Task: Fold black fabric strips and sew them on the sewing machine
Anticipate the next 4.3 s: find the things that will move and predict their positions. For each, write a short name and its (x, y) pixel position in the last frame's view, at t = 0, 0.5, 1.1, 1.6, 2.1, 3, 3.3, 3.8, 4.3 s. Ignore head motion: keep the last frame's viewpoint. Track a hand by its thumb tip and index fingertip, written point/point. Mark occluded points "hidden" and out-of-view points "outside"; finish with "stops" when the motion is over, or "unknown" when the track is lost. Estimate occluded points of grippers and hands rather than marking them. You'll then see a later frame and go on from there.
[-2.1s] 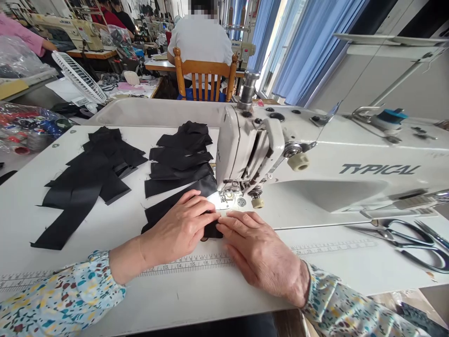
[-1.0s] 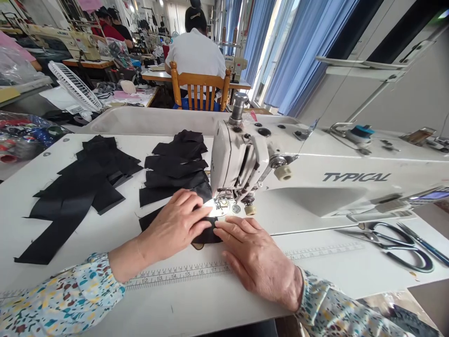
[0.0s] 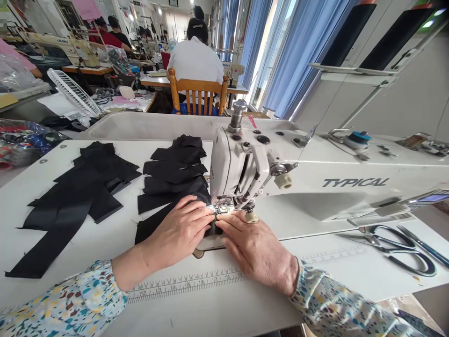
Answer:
left hand: (208, 221)/(218, 222) (205, 220)/(219, 220) (204, 221)/(222, 221) (205, 221)/(222, 220) (204, 220)/(221, 220) (206, 223)/(221, 221) (207, 224)/(219, 223) (209, 227)/(222, 224) (212, 230)/(220, 227)

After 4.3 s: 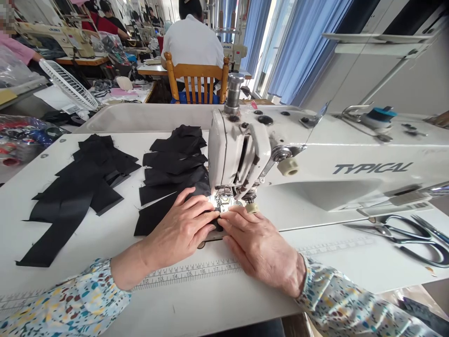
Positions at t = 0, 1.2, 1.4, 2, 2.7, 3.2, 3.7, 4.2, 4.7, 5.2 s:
black fabric strip: (173, 217) (174, 216) (174, 217) (173, 218) (180, 225) (180, 233) (161, 245) (163, 243) (169, 245) (180, 254)
left hand: (212, 221)/(221, 218) (208, 216)/(223, 215) (207, 217)/(222, 215) (206, 216)/(217, 217) (210, 226)/(210, 222) (211, 249)/(215, 231) (186, 266)/(193, 244) (183, 266)/(197, 259) (189, 270)/(188, 276) (195, 298)/(194, 310)
right hand: (227, 236)/(218, 223) (228, 242)/(218, 227) (228, 243)/(218, 227) (227, 250)/(216, 232) (230, 245)/(213, 231) (225, 239)/(219, 246) (200, 268)/(195, 260) (205, 262)/(197, 261) (207, 259)/(204, 267) (220, 284)/(219, 302)

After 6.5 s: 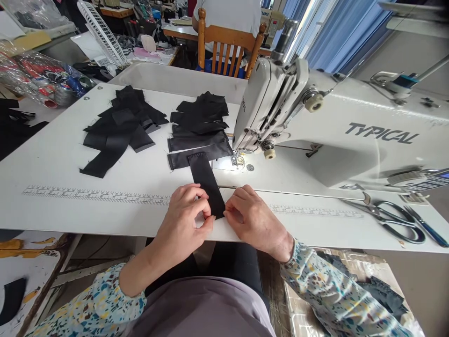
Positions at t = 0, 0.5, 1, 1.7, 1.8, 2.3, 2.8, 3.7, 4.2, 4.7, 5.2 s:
black fabric strip: (206, 183) (206, 184) (206, 183) (205, 181) (205, 180) (203, 175) (201, 173) (200, 158) (196, 157) stops
left hand: (208, 213)/(207, 221) (208, 212)/(207, 222) (208, 214)/(215, 214) (208, 217)/(221, 224) (208, 220)/(219, 233) (221, 210)/(222, 234) (216, 218)/(216, 231) (232, 178)/(232, 182) (231, 174)/(228, 183) stops
right hand: (231, 210)/(231, 217) (230, 210)/(232, 216) (232, 210)/(232, 215) (233, 209)/(229, 211) (233, 208)/(228, 210) (231, 208)/(232, 211) (231, 208)/(229, 210) (241, 182)/(232, 179) (241, 180)/(231, 175) (237, 182)/(229, 172) (238, 181)/(230, 171)

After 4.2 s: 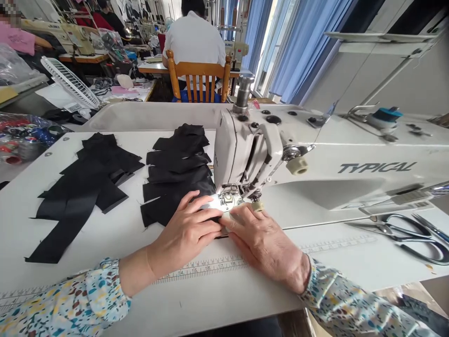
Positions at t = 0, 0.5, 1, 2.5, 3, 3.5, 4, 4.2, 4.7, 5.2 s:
left hand: (219, 225)/(218, 235) (218, 226)/(221, 232) (218, 223)/(217, 232) (221, 210)/(224, 218) (222, 210)/(224, 218) (222, 211)/(225, 216) (220, 217)/(222, 224) (217, 219)/(221, 225) (214, 219)/(226, 223) (217, 219)/(230, 216)
right hand: (233, 230)/(221, 222) (228, 235)/(218, 221) (230, 231)/(219, 217) (234, 215)/(223, 205) (233, 215)/(222, 205) (233, 215)/(223, 207) (235, 234)/(223, 227) (235, 233)/(224, 224) (240, 226)/(226, 218) (234, 233)/(223, 222)

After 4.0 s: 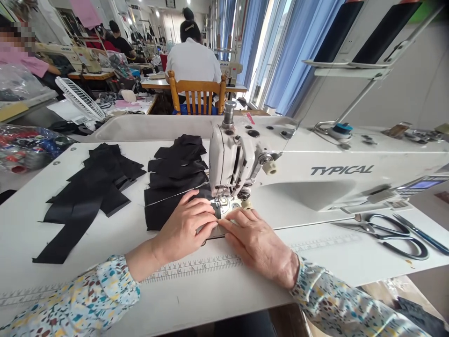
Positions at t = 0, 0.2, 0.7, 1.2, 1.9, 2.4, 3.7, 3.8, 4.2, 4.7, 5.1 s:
black fabric strip: (177, 211) (178, 209) (179, 209) (177, 209) (180, 208) (179, 208) (179, 204) (179, 204) (179, 203) stops
left hand: (215, 217)/(218, 224) (213, 219)/(217, 225) (210, 219)/(221, 224) (212, 220)/(225, 217) (212, 222)/(224, 217) (205, 224)/(222, 219) (207, 217)/(222, 210) (207, 216)/(220, 209) (208, 217)/(219, 211) stops
right hand: (229, 233)/(218, 227) (229, 231)/(219, 224) (233, 225)/(221, 218) (228, 232)/(218, 222) (230, 230)/(221, 222) (231, 233)/(219, 218) (230, 225)/(220, 213) (230, 224)/(220, 212) (229, 222)/(220, 211) (228, 220)/(220, 210) (227, 217)/(221, 212)

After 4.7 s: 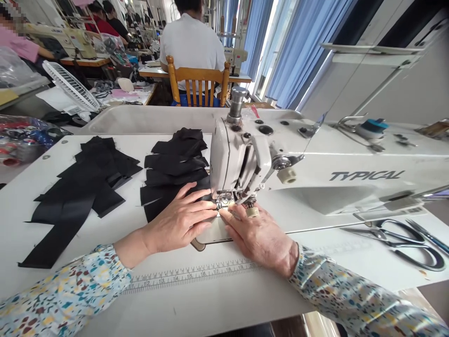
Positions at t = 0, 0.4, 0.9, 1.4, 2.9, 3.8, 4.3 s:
left hand: (209, 220)/(220, 216) (209, 218)/(220, 216) (211, 218)/(219, 216) (215, 218)/(221, 215) (211, 220)/(220, 215) (210, 212)/(217, 212) (212, 218)/(218, 198)
right hand: (229, 225)/(221, 212) (229, 222)/(222, 215) (229, 223)/(222, 215) (230, 223)/(223, 212) (227, 225)/(221, 217) (227, 225)/(222, 216) (251, 284)/(234, 262)

